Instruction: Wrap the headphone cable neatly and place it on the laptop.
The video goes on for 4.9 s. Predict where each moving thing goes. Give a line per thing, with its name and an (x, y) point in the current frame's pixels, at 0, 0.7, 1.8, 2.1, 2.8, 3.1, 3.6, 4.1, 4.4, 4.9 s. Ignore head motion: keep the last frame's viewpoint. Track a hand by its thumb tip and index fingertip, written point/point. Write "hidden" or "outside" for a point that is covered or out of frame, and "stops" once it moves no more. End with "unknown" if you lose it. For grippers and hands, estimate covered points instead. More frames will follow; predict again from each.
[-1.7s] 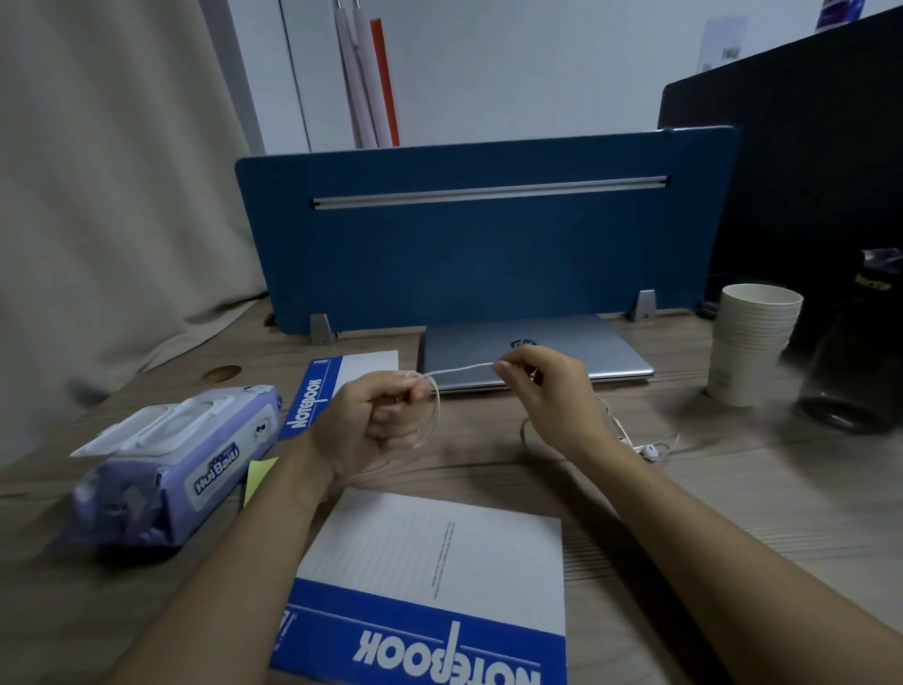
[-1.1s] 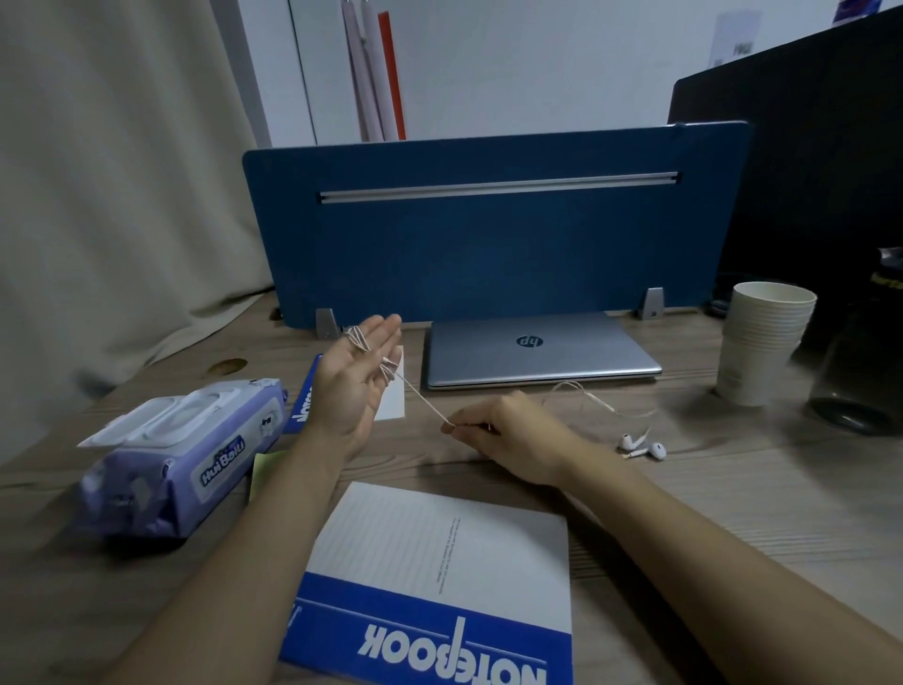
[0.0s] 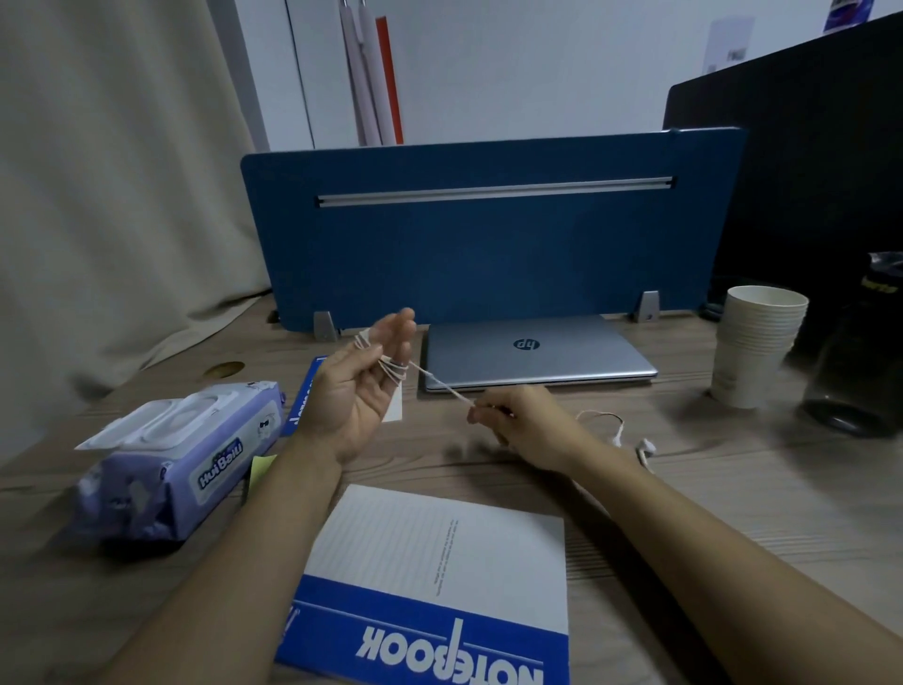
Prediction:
white wired earphones: (394, 367) (428, 397) (354, 356) (427, 408) (427, 385) (422, 380) (411, 388) (403, 370) (403, 370) (415, 378)
left hand: (386, 347)/(404, 319) (459, 402)/(449, 408) (304, 321)/(358, 312) (425, 360)/(465, 395) (421, 360)/(450, 371) (411, 350)/(444, 346) (408, 352)/(434, 354) (372, 335)/(382, 364) (373, 338)/(386, 359) (406, 351)/(420, 346)
right hand: (477, 408)/(473, 421) (468, 390)/(476, 395) (437, 442)/(434, 448) (445, 405)/(443, 408) (470, 396)/(458, 408) (463, 408)/(448, 422) (460, 404)/(440, 401) (462, 396)/(446, 397) (464, 399)/(447, 398) (464, 399)/(443, 387)

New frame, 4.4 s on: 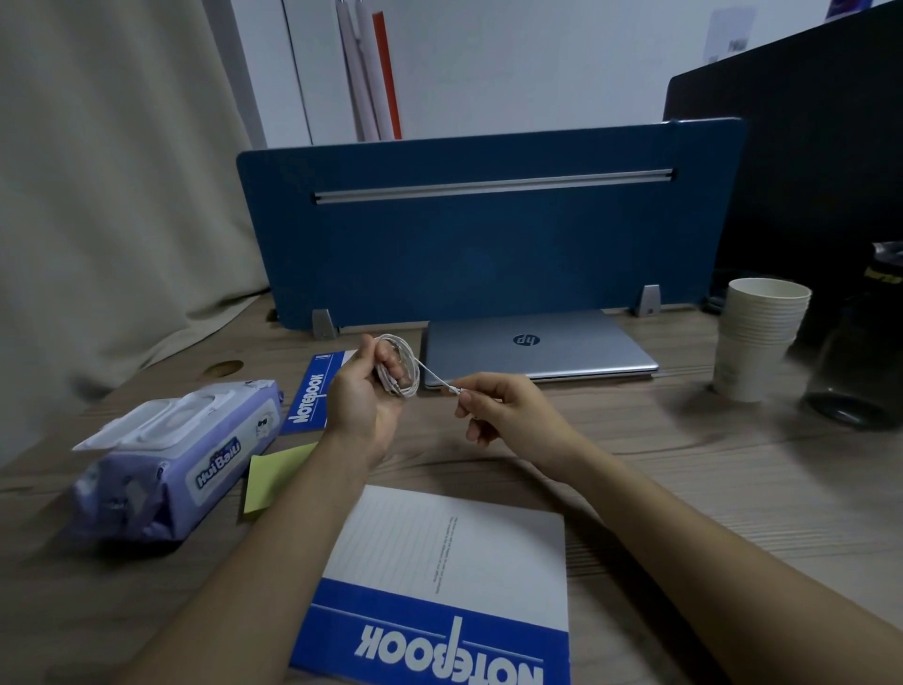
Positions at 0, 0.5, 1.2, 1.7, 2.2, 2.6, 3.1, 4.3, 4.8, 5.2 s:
white wired earphones: (401, 367) (413, 375) (444, 382) (439, 379) (454, 400) (464, 403) (467, 416) (443, 403) (448, 396) (454, 394)
left hand: (370, 335)/(383, 356) (404, 348)/(418, 342) (445, 379)/(455, 361) (444, 376)/(438, 365) (447, 385)/(459, 384) (477, 429)/(477, 399) (468, 413)/(467, 404) (439, 403)/(436, 402) (448, 400)/(448, 394) (454, 406)/(464, 388)
right hand: (463, 395)/(446, 394) (463, 396)/(442, 383) (464, 389)/(467, 381) (468, 388)/(475, 383) (468, 400)/(473, 396) (467, 401)/(488, 394) (465, 398)/(483, 388) (485, 452)/(475, 443) (465, 418)/(468, 415) (463, 416)/(472, 409)

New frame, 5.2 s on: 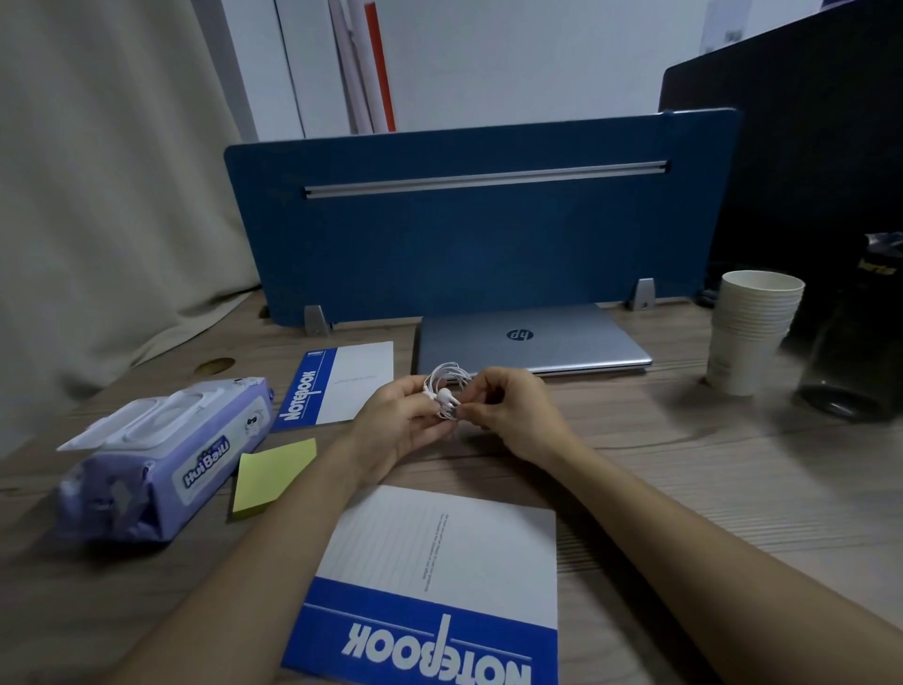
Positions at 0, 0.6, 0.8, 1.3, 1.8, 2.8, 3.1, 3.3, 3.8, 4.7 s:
white wired earphones: (446, 390) (454, 402) (454, 405) (461, 414) (459, 346) (467, 347) stops
left hand: (445, 402)/(456, 384) (448, 401)/(464, 393) (445, 400)/(460, 396) (451, 411)/(458, 400) (447, 336)/(451, 328) (484, 388)/(463, 337) (457, 362)/(458, 360) (474, 364)/(460, 365) (460, 363)/(456, 366) (456, 350)/(456, 349)
right hand: (454, 413)/(464, 405) (456, 391)/(469, 381) (465, 393)/(465, 403) (473, 402)/(476, 403) (474, 339)/(478, 329) (477, 340)/(483, 338) (478, 342)/(484, 342) stops

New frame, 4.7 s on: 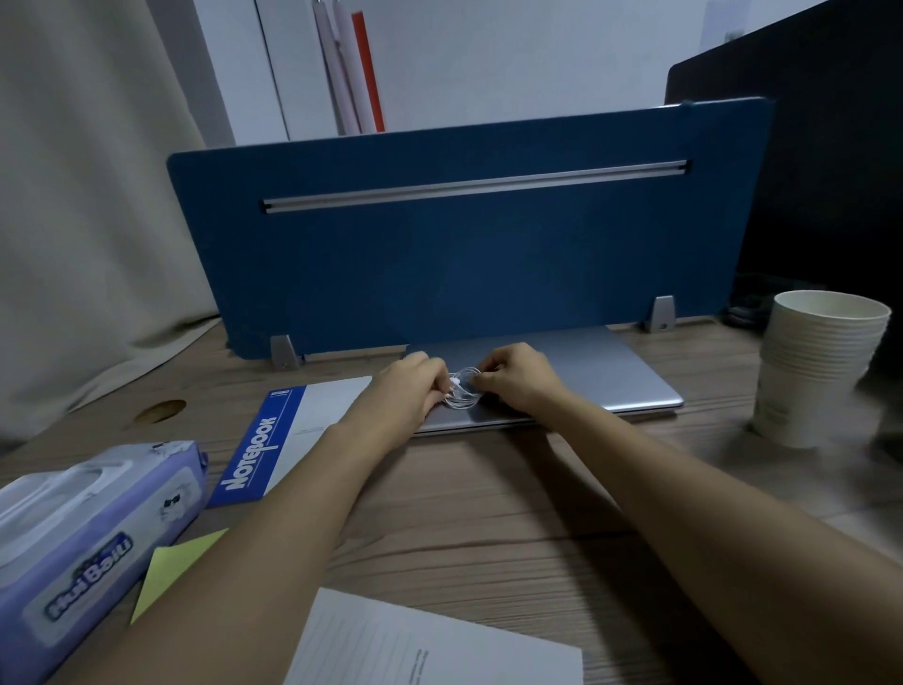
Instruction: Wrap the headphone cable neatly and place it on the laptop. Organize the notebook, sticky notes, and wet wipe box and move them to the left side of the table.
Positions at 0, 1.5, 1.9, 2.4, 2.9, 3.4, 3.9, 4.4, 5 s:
blue and white notebook: (426, 650) (406, 624) (417, 615) (408, 448) (324, 439) (320, 430) (321, 420) (336, 402) (336, 412)
left hand: (442, 390)/(442, 390) (348, 665)/(340, 557) (366, 602)/(338, 518) (240, 467)/(236, 460) (245, 468)/(216, 455) (269, 494)/(247, 448) (266, 476)/(256, 441) (279, 442)/(278, 417) (253, 493)/(229, 448)
right hand: (469, 379)/(476, 382) outside/(451, 601) (437, 668)/(472, 618) (462, 456)/(452, 456) (375, 435)/(367, 417) (377, 426)/(374, 409) (342, 449)/(358, 452) (357, 427)/(361, 432) (372, 456)/(370, 442)

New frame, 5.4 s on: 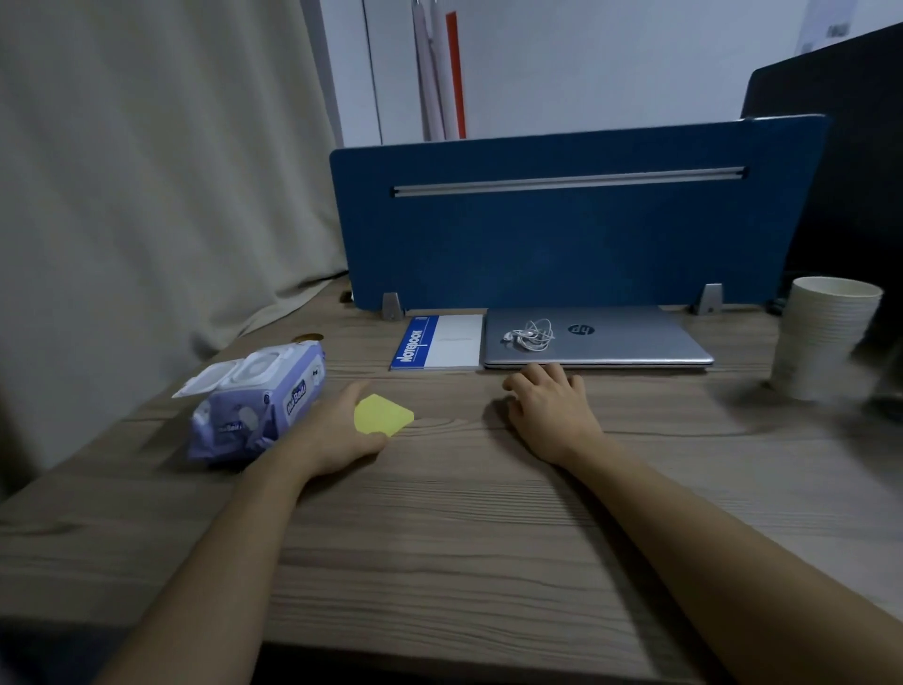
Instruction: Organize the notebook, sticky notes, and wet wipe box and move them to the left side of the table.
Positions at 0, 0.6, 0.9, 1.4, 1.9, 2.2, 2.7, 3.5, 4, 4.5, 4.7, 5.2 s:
white wired earphones: (531, 335) (531, 335) (531, 335) (509, 334) (484, 333) (466, 335) (441, 350) (449, 349) stops
yellow sticky note pad: (381, 415) (432, 341) (441, 319) (444, 333) stops
purple wet wipes pack: (258, 400) (258, 400) (258, 400) (258, 400) (258, 400) (258, 400) (258, 400) (258, 400) (260, 392) (298, 370) (326, 354) (373, 324)
left hand: (387, 438)/(370, 379) (441, 356)/(410, 319) (451, 328)/(419, 301) (421, 328)/(418, 332) (429, 350)/(431, 345) (429, 346)/(434, 343) (411, 350)/(415, 335) (382, 400)/(394, 365) (300, 441)/(267, 385) (320, 409)/(292, 360) (347, 384)/(321, 342) (390, 338)/(372, 309)
right hand: (509, 397)/(506, 383) (533, 359)/(529, 348) (521, 341)/(533, 328) (521, 337)/(518, 340) (503, 335)/(506, 351) (485, 333)/(487, 348) (452, 349)/(459, 355) (482, 396)/(482, 365) (475, 422)/(476, 394) (467, 406)/(471, 378) (468, 390)/(470, 370) (466, 354)/(466, 342)

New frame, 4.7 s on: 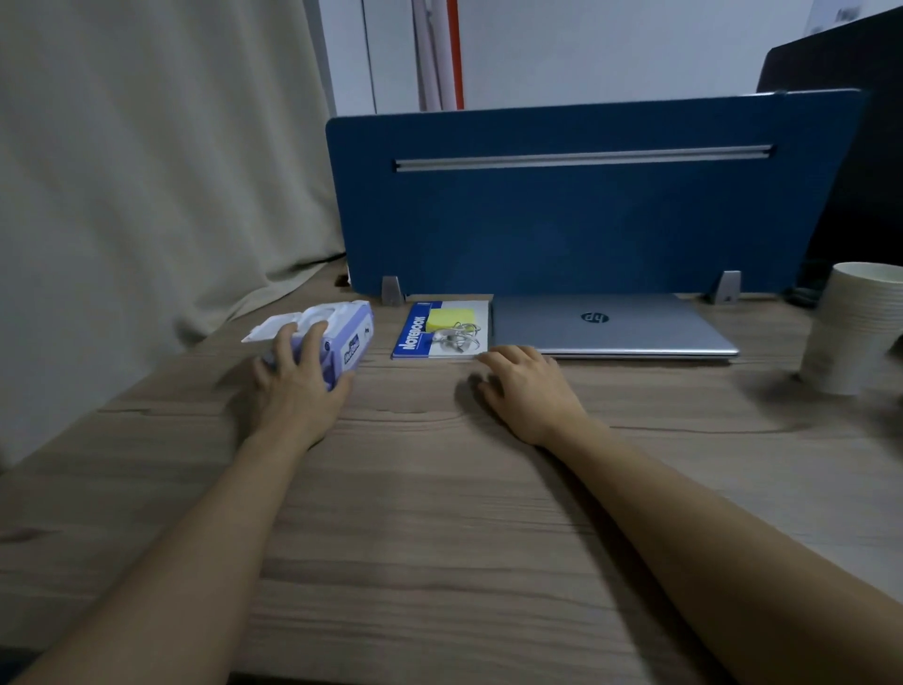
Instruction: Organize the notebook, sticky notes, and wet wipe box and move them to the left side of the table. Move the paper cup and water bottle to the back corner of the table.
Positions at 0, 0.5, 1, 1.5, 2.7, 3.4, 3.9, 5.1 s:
purple wet wipes pack: (325, 339) (374, 309) (375, 314) (382, 303) (370, 317) stops
stack of white paper cups: (854, 328) (854, 328) (854, 328) (854, 328) (854, 328) (827, 305) (733, 273) (726, 264)
left hand: (348, 372)/(320, 325) (394, 323)/(374, 291) (352, 299)/(302, 290) (395, 307)/(382, 290) (609, 384)/(603, 343) (636, 357)/(631, 331) (630, 331)/(615, 335) (632, 357)/(625, 342)
right hand: (480, 380)/(481, 358) (476, 341)/(475, 328) (475, 333)/(478, 316) (471, 336)/(473, 319) (705, 390)/(712, 360) (786, 381)/(789, 353) (737, 341)/(726, 307) (797, 374)/(793, 348)

